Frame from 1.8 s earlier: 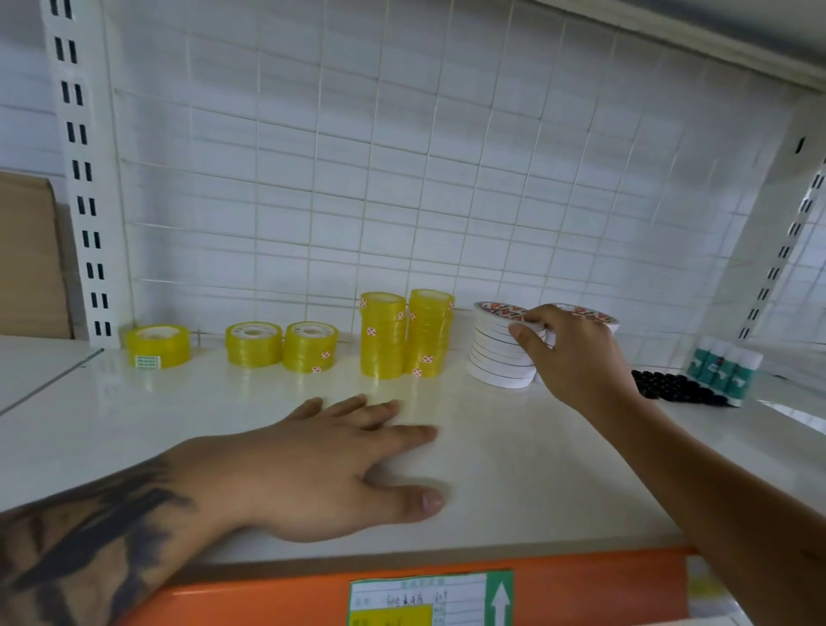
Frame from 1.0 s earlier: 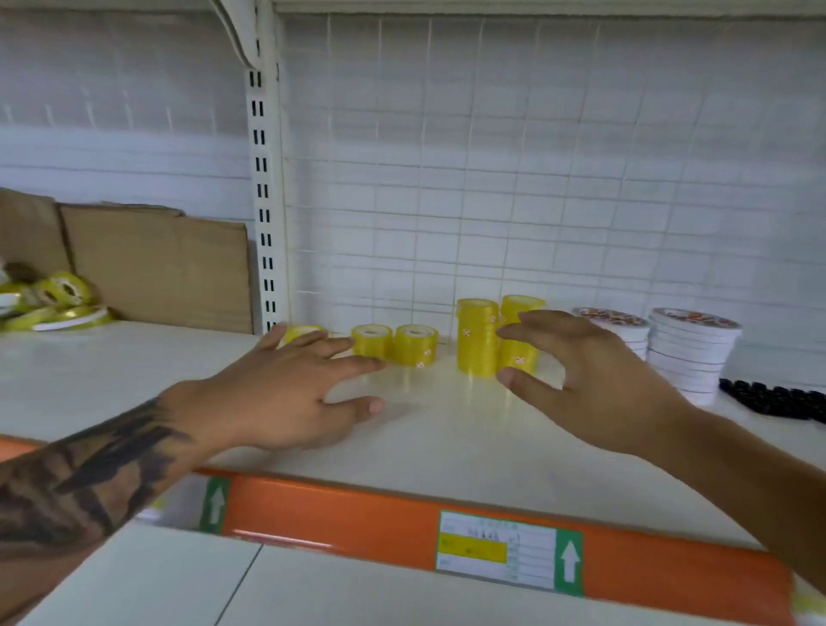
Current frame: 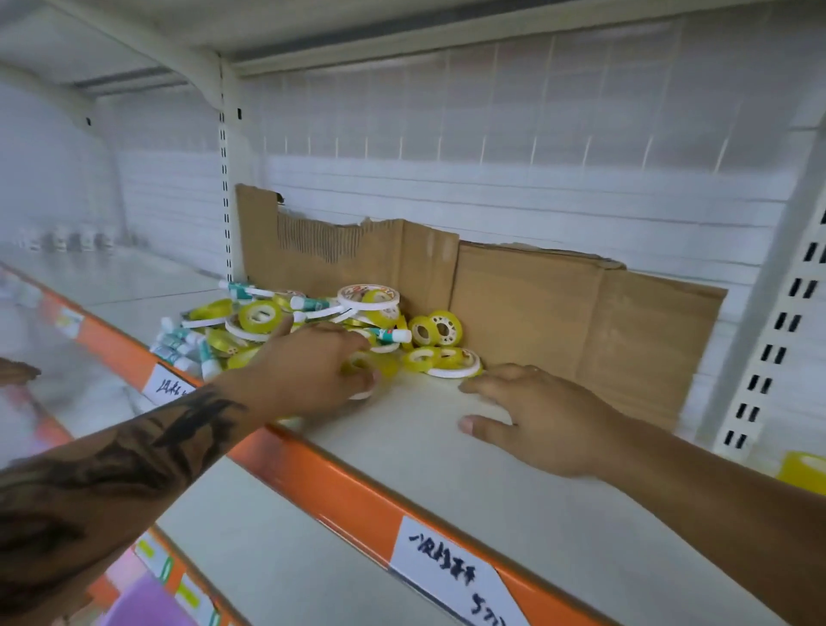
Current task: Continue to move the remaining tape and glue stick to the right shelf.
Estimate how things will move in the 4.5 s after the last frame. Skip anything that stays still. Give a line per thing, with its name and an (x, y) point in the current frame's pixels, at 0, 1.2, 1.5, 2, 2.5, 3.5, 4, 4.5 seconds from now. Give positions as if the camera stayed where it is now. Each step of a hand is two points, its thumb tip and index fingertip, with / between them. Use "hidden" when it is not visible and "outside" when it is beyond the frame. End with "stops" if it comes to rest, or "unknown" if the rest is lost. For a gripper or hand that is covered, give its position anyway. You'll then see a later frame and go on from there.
small yellow tape roll with red sticker: hidden (590, 427) outside outside outside outside outside outside
small yellow tape roll with white core: hidden (694, 484) outside outside outside outside outside outside
left hand: (378, 372)/(369, 353) (625, 461)/(599, 404) outside unknown
right hand: (460, 417)/(459, 380) (702, 510)/(700, 487) outside unknown

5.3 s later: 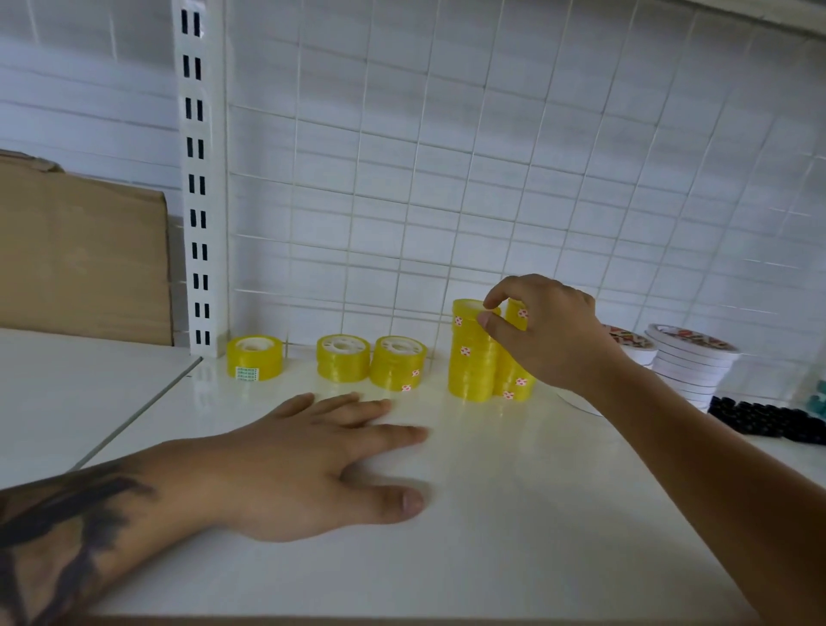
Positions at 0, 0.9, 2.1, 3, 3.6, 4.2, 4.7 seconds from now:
white double-sided tape roll: hidden outside outside (203, 491) (723, 483) (740, 312) (703, 334)
white double-sided tape roll: outside outside outside (380, 504) (595, 542) (580, 525) (569, 512)
left hand: (416, 504)/(436, 427) outside outside (268, 500)/(206, 476) (630, 515)/(586, 492) unknown
right hand: (481, 310)/(487, 305) outside/(56, 405) outside (395, 554)/(437, 495) (721, 522)/(669, 413) (724, 332)/(738, 328) (704, 342)/(717, 339)

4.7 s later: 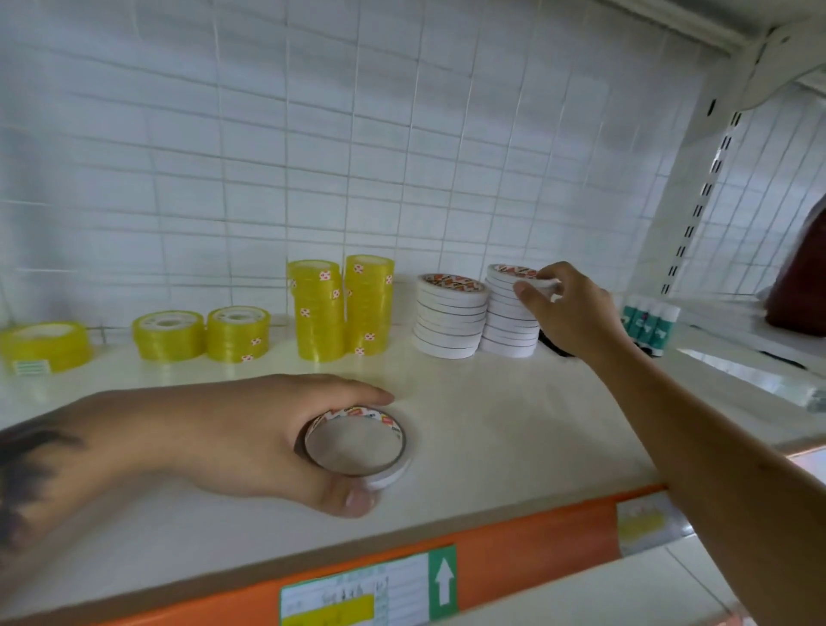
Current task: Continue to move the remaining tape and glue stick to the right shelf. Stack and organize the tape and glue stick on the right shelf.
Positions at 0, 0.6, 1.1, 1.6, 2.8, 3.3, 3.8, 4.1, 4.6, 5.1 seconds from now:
white double-sided tape roll: (355, 447) (351, 419) (414, 361) (457, 263) hidden hidden hidden hidden hidden hidden
left hand: (377, 506)/(415, 402) (362, 473)/(384, 356) (391, 385)/(391, 306) (372, 449)/(394, 394) (328, 456)/(330, 400) unknown
right hand: (523, 282)/(537, 279) (449, 358)/(449, 317) (443, 394)/(443, 364) (457, 270)/(470, 269) (399, 338)/(387, 312) outside outside outside outside outside

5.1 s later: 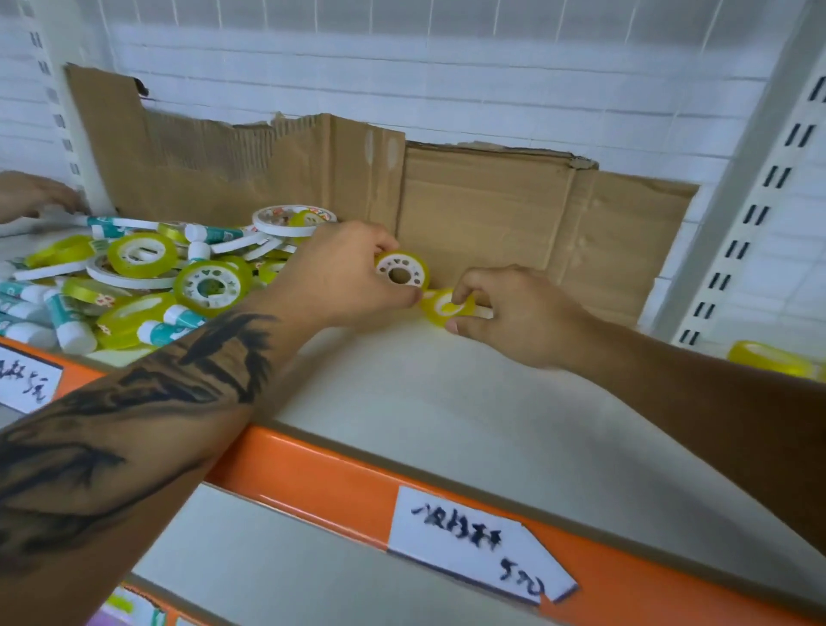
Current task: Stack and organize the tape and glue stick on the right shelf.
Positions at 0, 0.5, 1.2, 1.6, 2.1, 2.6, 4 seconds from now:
yellow tape roll with spoked white core: (400, 272) (586, 381) outside outside outside outside outside
small yellow tape roll: (448, 306) (724, 390) outside outside outside outside outside
left hand: (423, 296)/(402, 270) (638, 420)/(576, 339) outside outside outside outside outside
right hand: (445, 322)/(454, 305) (739, 423)/(739, 385) outside outside outside outside outside

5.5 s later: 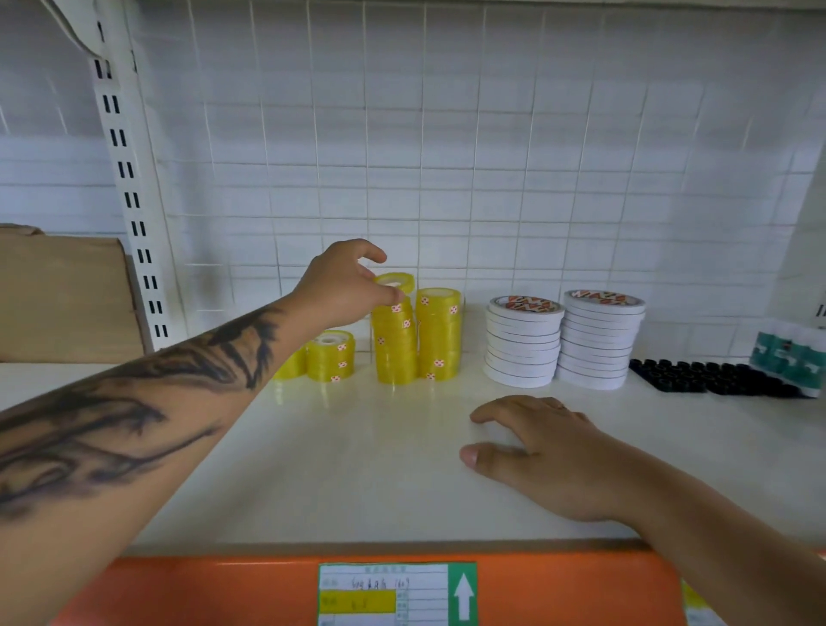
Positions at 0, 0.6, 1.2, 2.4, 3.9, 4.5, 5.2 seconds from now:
small yellow tape roll: hidden hidden outside outside (193, 473) (157, 439) (183, 334)
small yellow tape roll with red sticker: outside outside outside outside (329, 450) (320, 456) (309, 464)
left hand: (407, 293)/(389, 258) (404, 289)/(379, 263) (79, 458)/(140, 411) outside (259, 480)/(234, 464) (191, 470)/(193, 412) (16, 463)/(83, 413)
right hand: (467, 447)/(468, 413) (468, 447)/(467, 413) (398, 461)/(412, 401) outside (304, 476)/(339, 450) (206, 465)/(213, 423) (186, 344)/(201, 332)

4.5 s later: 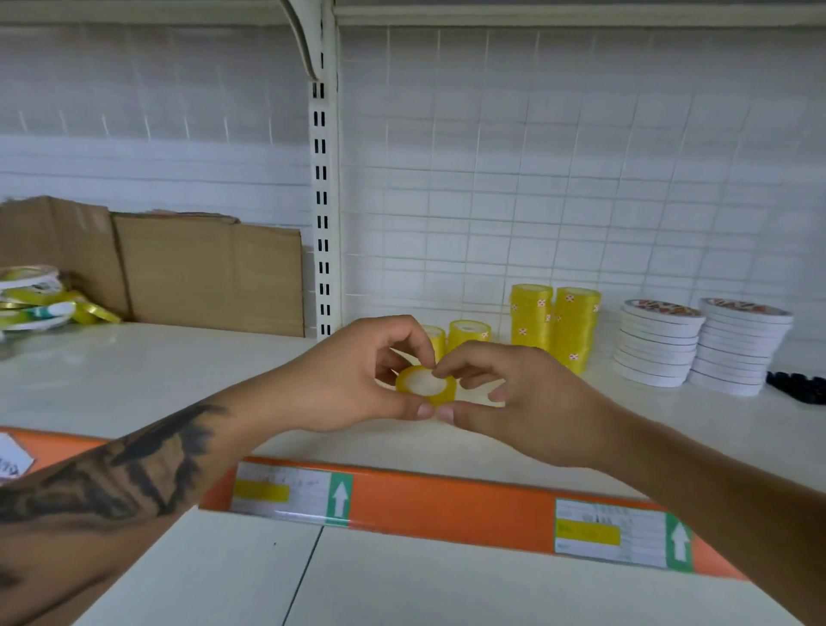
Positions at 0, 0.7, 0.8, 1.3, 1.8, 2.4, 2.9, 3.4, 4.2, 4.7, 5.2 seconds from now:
small yellow tape roll: (426, 385) (355, 311) (354, 312) (355, 326) stops
small yellow tape roll with red sticker: (507, 421) (498, 425) (498, 425) (498, 425) (498, 425) (514, 416) (576, 442) (533, 378) (541, 381) (541, 381) hidden
left hand: (434, 414)/(433, 369) (283, 398)/(292, 369) (282, 397)/(292, 368) (279, 401)/(291, 372) (273, 398)/(288, 374) (467, 440)/(466, 398) (573, 473)/(571, 434) (540, 392)/(525, 373) (535, 387)/(528, 347) (326, 399)/(320, 383) outside
right hand: (438, 412)/(435, 381) (358, 320)/(367, 311) (357, 321)/(366, 313) (356, 328)/(366, 323) (383, 374)/(394, 370) (517, 439)/(532, 402) (588, 464)/(605, 422) (653, 439)/(622, 396) (646, 443)/(618, 400) unknown

